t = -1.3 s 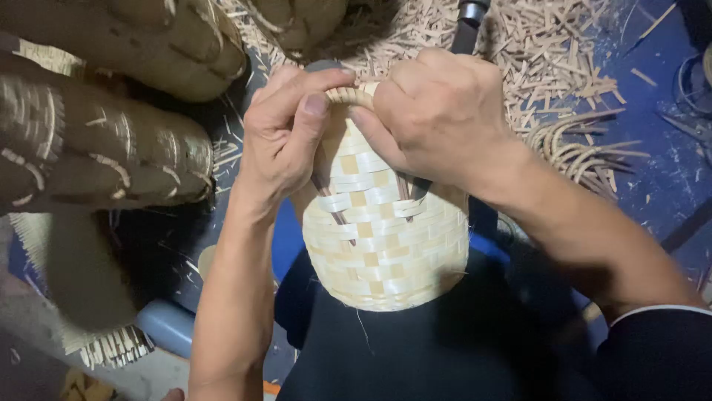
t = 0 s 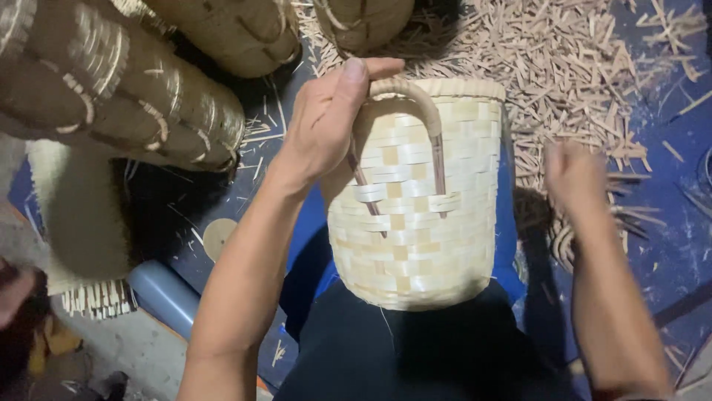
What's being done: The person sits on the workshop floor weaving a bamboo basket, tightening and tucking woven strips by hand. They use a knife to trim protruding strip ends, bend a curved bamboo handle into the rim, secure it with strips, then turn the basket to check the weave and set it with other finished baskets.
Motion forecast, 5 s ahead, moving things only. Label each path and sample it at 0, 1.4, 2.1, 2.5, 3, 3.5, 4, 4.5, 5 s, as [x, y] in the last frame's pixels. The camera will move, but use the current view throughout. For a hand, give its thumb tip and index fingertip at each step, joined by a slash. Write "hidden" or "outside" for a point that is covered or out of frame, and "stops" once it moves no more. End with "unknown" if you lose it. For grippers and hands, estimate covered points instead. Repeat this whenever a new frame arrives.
woven bamboo basket with handles: [414, 192] [414, 172] [431, 171] [422, 165] [434, 175] [473, 188] [465, 186] [471, 186] [475, 179]
left hand: [355, 64]/[395, 67] [444, 245]/[434, 216] [455, 242]/[437, 210] [450, 235]/[428, 205] [346, 122]/[342, 100] [389, 208]/[382, 170] [406, 190]/[388, 178] [398, 188]/[389, 173] [402, 238]/[386, 198]
right hand: [551, 146]/[556, 160] [404, 85]/[426, 87] [396, 93]/[425, 99] [407, 101]/[431, 100] [536, 94]/[531, 51] [480, 149]/[480, 112] [472, 152]/[473, 113] [478, 147]/[480, 112] [484, 126]/[476, 100]

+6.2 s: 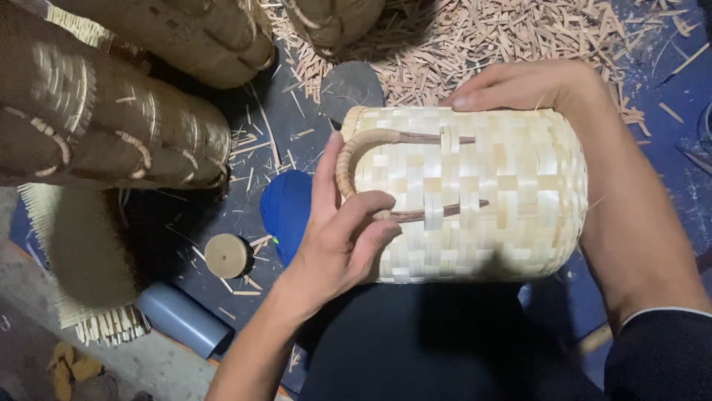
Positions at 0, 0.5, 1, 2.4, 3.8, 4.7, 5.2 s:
woven bamboo basket with handles: [462, 195] [499, 190] [502, 193] [505, 188] [480, 202] [378, 215] [381, 206]
left hand: [395, 225]/[386, 199] [427, 256]/[398, 186] [436, 184]/[408, 175] [399, 253]/[396, 182] [389, 253]/[352, 180] [359, 135]/[355, 94] [356, 123]/[357, 93]
right hand: [462, 105]/[451, 108] [495, 124]/[480, 103] [502, 139]/[496, 101] [550, 137]/[527, 114] [506, 145]/[497, 121] [386, 130]/[371, 85] [389, 120]/[372, 89]

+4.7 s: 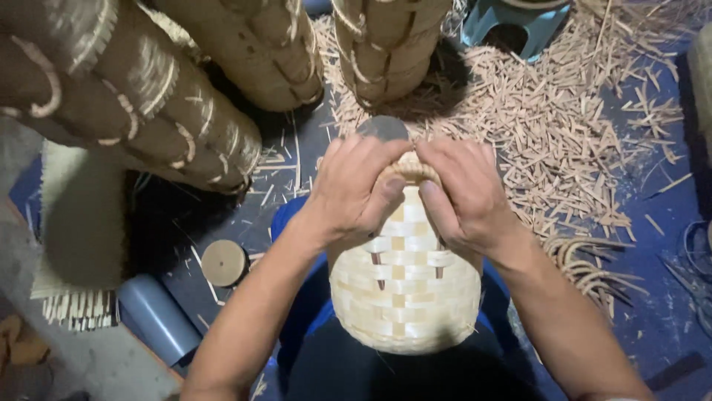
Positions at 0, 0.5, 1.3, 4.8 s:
woven bamboo basket with handles: [406, 254] [408, 246] [457, 205] hidden
left hand: [405, 180]/[408, 144] [403, 169]/[408, 144] [332, 208]/[343, 186] [400, 142]/[403, 75]
right hand: [426, 179]/[423, 140] [428, 171]/[421, 143] [579, 192]/[515, 182] outside

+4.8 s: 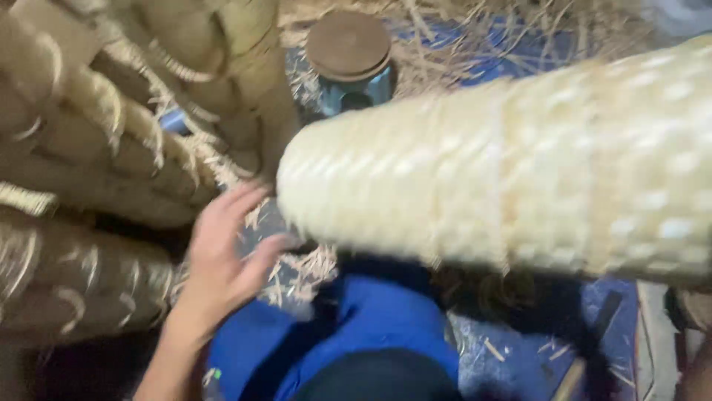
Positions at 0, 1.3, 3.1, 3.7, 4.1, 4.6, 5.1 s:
plain woven bamboo basket: [362, 178] [312, 307] [332, 310] [322, 315] [287, 306] [336, 261] [357, 289]
plain woven bamboo basket: [473, 176] [407, 292] [433, 272] [421, 263] [401, 198] [382, 140] [382, 140]
plain woven bamboo basket: [562, 167] [474, 254] [556, 146] stops
plain woven bamboo basket: [662, 156] [597, 136] [526, 160] stops
left hand: [282, 246]/[260, 199] [407, 240]/[397, 198] [380, 222]/[370, 203] [359, 227]/[366, 212] [230, 284]/[215, 243] [247, 319]/[240, 296] [294, 334]/[294, 303]
right hand: [645, 245]/[637, 246] [661, 114]/[654, 128] [642, 258]/[632, 249] [455, 298]/[461, 298] unknown

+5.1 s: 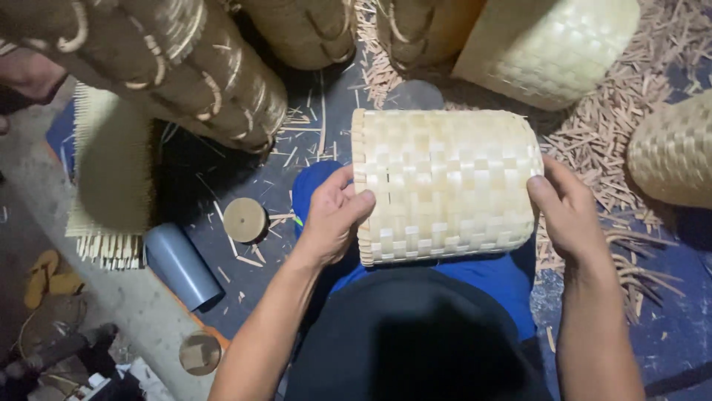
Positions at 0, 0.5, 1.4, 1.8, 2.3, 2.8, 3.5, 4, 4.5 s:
plain woven bamboo basket: [445, 186] [458, 179] [497, 213] [464, 196] [488, 198] [445, 175] [455, 181] [454, 181] [447, 197]
left hand: [372, 196]/[375, 169] [398, 203]/[394, 177] [402, 207]/[420, 180] [396, 207]/[417, 184] [405, 198]/[410, 164] [348, 164]/[353, 166] [356, 151]/[365, 144] [359, 144]/[373, 147] [360, 147]/[374, 148]
right hand: [533, 183]/[529, 158] [532, 201]/[550, 158] [658, 213]/[596, 161] [581, 185]/[538, 174] [639, 179]/[589, 146] [605, 211]/[602, 171] [527, 223]/[580, 165] [507, 210]/[572, 154] [489, 228]/[556, 159]

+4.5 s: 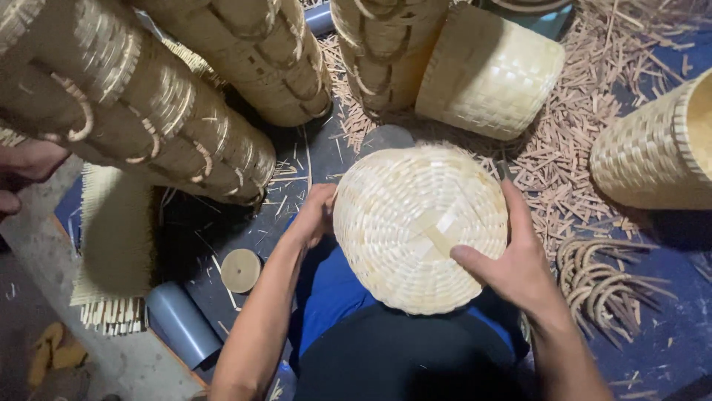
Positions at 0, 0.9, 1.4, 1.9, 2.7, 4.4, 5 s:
plain woven bamboo basket: [421, 226] [412, 222] [417, 204] [373, 201] [389, 208] [387, 209] [407, 223]
curved bamboo handle: hidden hidden hidden hidden [678, 289] [584, 136] [432, 118]
left hand: [339, 188]/[353, 189] [345, 152]/[356, 161] [345, 144]/[345, 144] [326, 151]/[322, 147] [340, 159]/[334, 153] [347, 136]/[347, 138] [399, 150]/[395, 136]
right hand: [457, 251]/[507, 183] [452, 283]/[509, 211] [446, 291]/[504, 227] [586, 292]/[595, 291] [626, 296]/[635, 303] [606, 146]/[598, 132] [432, 122]/[420, 112]

